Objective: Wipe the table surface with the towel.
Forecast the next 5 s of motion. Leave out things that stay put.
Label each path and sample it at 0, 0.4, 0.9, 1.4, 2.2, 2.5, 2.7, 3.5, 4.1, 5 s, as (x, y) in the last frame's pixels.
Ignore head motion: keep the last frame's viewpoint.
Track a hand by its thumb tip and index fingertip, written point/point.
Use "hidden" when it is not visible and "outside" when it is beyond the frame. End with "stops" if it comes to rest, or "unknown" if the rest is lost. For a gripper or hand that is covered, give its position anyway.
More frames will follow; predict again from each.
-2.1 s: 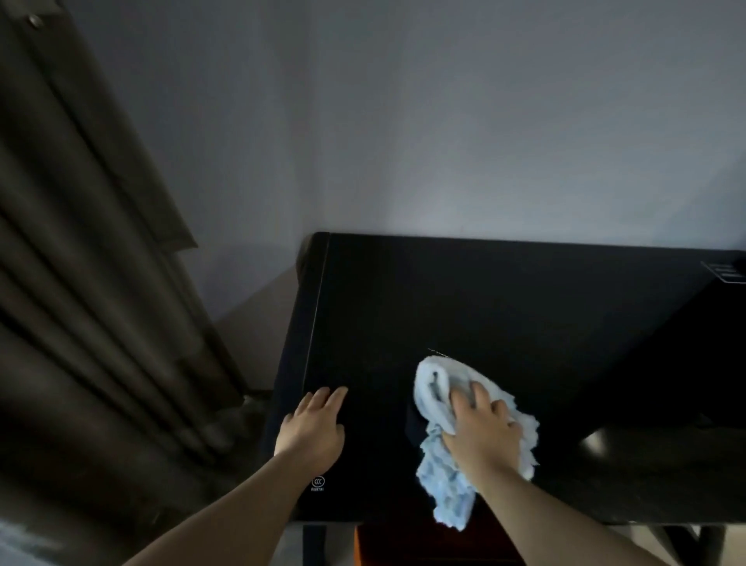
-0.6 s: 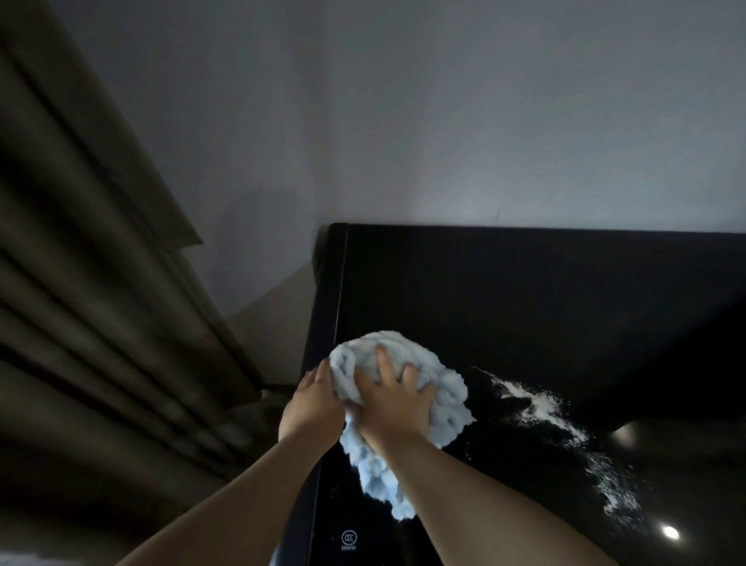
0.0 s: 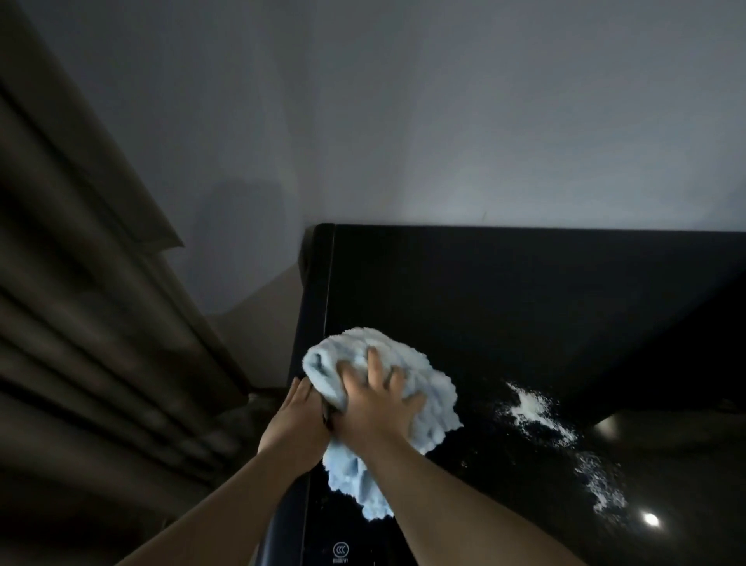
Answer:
light blue towel: (379, 408) (416, 389) (385, 340) (356, 355) outside outside outside (537, 319) (477, 275) (405, 258)
left hand: (322, 405)/(322, 366) (303, 399)/(296, 368) (276, 398)/(282, 388) (252, 389)/(252, 372) outside/(230, 528) outside outside (410, 416)/(386, 382) (388, 370)/(363, 348) (374, 368)/(358, 347)
right hand: (327, 409)/(337, 359) (392, 374)/(402, 336) (361, 335)/(363, 298) (333, 358)/(307, 337) outside outside outside (533, 306)/(513, 266) (445, 272)/(442, 252) (369, 249)/(367, 247)

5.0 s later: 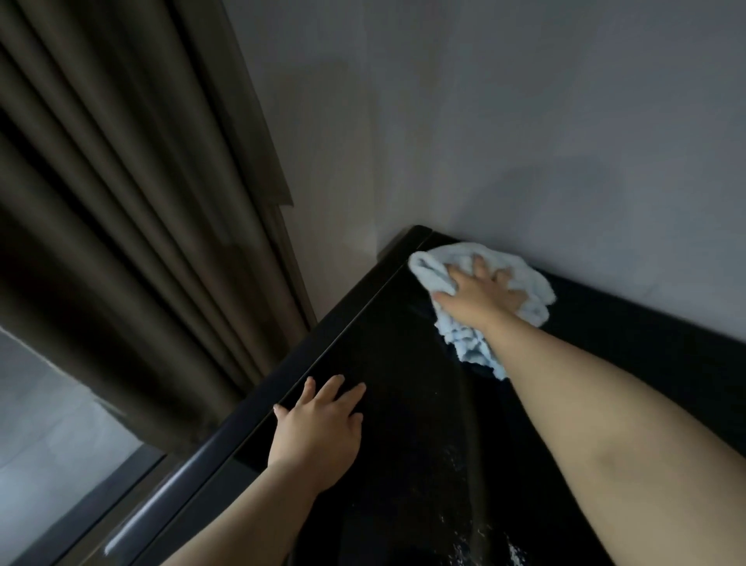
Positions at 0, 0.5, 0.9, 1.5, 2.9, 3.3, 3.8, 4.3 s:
light blue towel: (480, 299) (451, 418) outside outside (434, 540) (322, 465) outside outside
left hand: (357, 405)/(361, 371) (350, 426)/(349, 385) (352, 522)/(354, 462) outside/(342, 535) outside/(264, 501) (231, 565)/(253, 488) outside/(220, 522) outside
right hand: (431, 270)/(445, 268) (458, 442)/(413, 428) outside outside (395, 480)/(393, 451) (272, 484)/(263, 443) outside outside

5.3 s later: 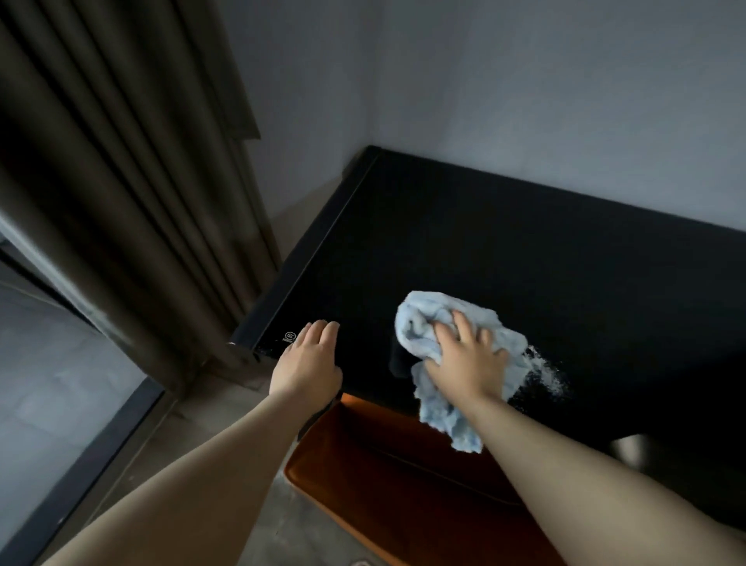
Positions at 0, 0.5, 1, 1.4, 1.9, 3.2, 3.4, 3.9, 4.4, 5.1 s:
light blue towel: (458, 358) (452, 353) (607, 402) (713, 454) (497, 305) (693, 379) (595, 316) (465, 295) (231, 370) (208, 301)
left hand: (330, 356)/(333, 311) (389, 371)/(391, 325) (519, 409)/(510, 370) (544, 415)/(527, 379) (421, 319)/(406, 289) (507, 346)/(505, 317) (464, 322)/(461, 295) (298, 312)/(297, 290) (178, 266)/(180, 275) (121, 263)/(107, 259)
right hand: (429, 349)/(433, 324) (414, 354)/(423, 316) (566, 398)/(573, 363) (674, 432)/(683, 406) (475, 285)/(482, 266) (667, 355)/(677, 331) (576, 291)/(582, 271) (428, 284)/(442, 264) (207, 326)/(199, 323) (197, 261)/(186, 266)

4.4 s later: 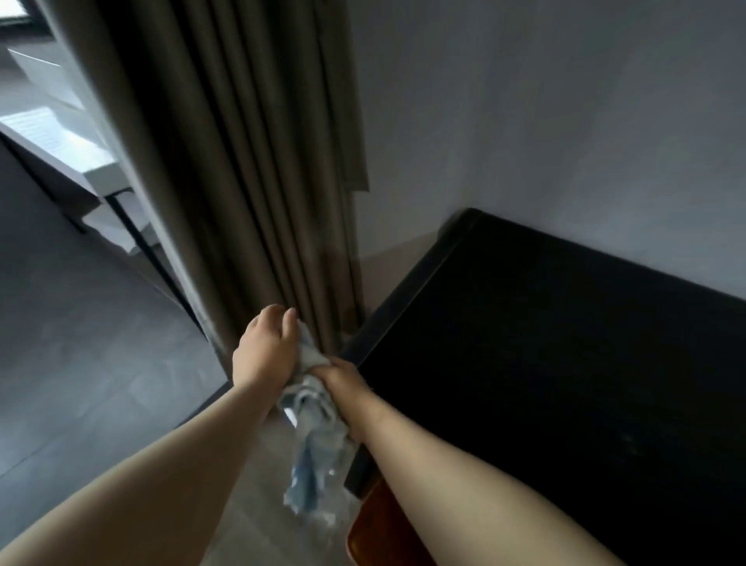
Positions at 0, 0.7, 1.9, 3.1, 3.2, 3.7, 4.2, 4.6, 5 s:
light blue towel: (312, 418) (307, 348) (525, 389) (385, 363) (338, 413) (513, 399) outside (646, 470) outside
left hand: (289, 311)/(287, 317) (248, 304)/(237, 296) (393, 333)/(389, 330) (259, 371)/(257, 372) (270, 367)/(267, 365) (444, 370)/(438, 346) (544, 413)/(547, 379) (541, 426)/(546, 383) (670, 526)/(682, 486)
right hand: (301, 370)/(293, 364) (305, 311)/(295, 312) (505, 388)/(508, 355) (370, 350)/(370, 337) (323, 403)/(316, 383) (502, 402)/(502, 367) (687, 505)/(691, 516) (592, 458)/(622, 427) outside

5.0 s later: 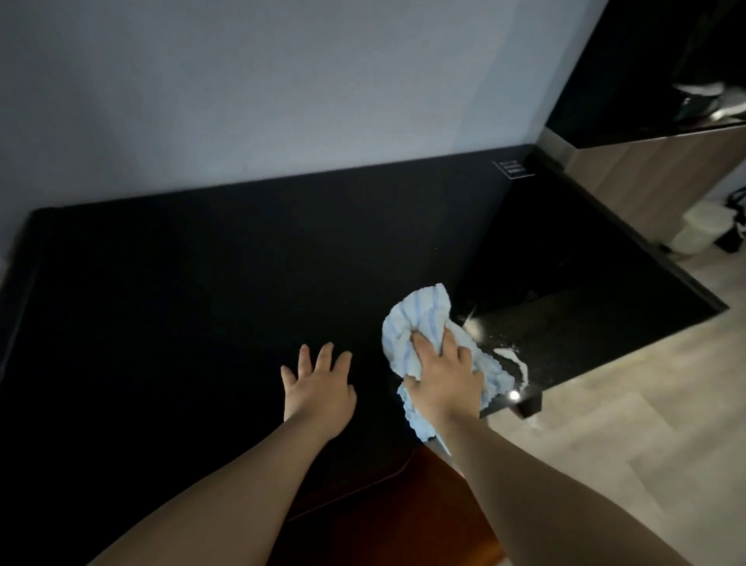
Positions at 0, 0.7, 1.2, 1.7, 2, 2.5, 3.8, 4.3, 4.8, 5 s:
light blue towel: (437, 359) (648, 401) (522, 344) (352, 308) (394, 293) (622, 341) (401, 290) (407, 263) (608, 299) (683, 335)
left hand: (350, 380)/(346, 343) (458, 399)/(437, 361) (416, 378)/(404, 347) (302, 327)/(292, 309) (330, 315)/(321, 291) (490, 341)/(477, 313) (343, 337)/(321, 317) (331, 309)/(303, 289) (479, 314)/(456, 289) (546, 335)/(522, 306)
right hand: (405, 370)/(414, 328) (622, 397)/(642, 371) (495, 353)/(509, 315) (319, 336)/(314, 289) (358, 308)/(364, 274) (598, 338)/(613, 313) (386, 304)/(380, 263) (390, 267)/(388, 238) (592, 295)/(604, 274) (662, 330)/(683, 313)

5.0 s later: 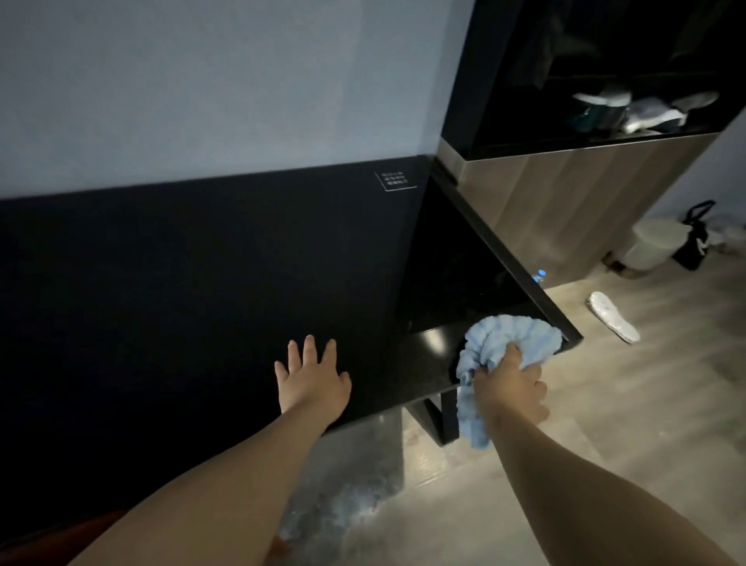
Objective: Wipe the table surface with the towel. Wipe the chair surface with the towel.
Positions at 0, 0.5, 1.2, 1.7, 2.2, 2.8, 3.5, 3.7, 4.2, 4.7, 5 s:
light blue towel: (504, 368) (543, 367) (402, 332) (604, 282) (536, 257) (397, 244) (203, 322) (143, 372) (302, 422) (339, 518) (239, 421)
left hand: (342, 366)/(329, 332) (358, 391)/(349, 346) (346, 337)/(336, 305) (443, 299)/(427, 274) (433, 287)/(415, 262) (328, 312)/(309, 281) (82, 447)/(50, 417) (80, 467)/(46, 436) (225, 488)/(194, 446) outside/(134, 537) outside
right hand: (480, 362)/(510, 342) (526, 352)/(553, 334) (370, 340)/(377, 307) (583, 276)/(596, 267) (525, 257)/(528, 239) (388, 245)/(394, 197) (172, 339)/(176, 314) (131, 392)/(89, 365) (292, 447)/(261, 436) (317, 501)/(295, 454) (214, 434)/(217, 368)

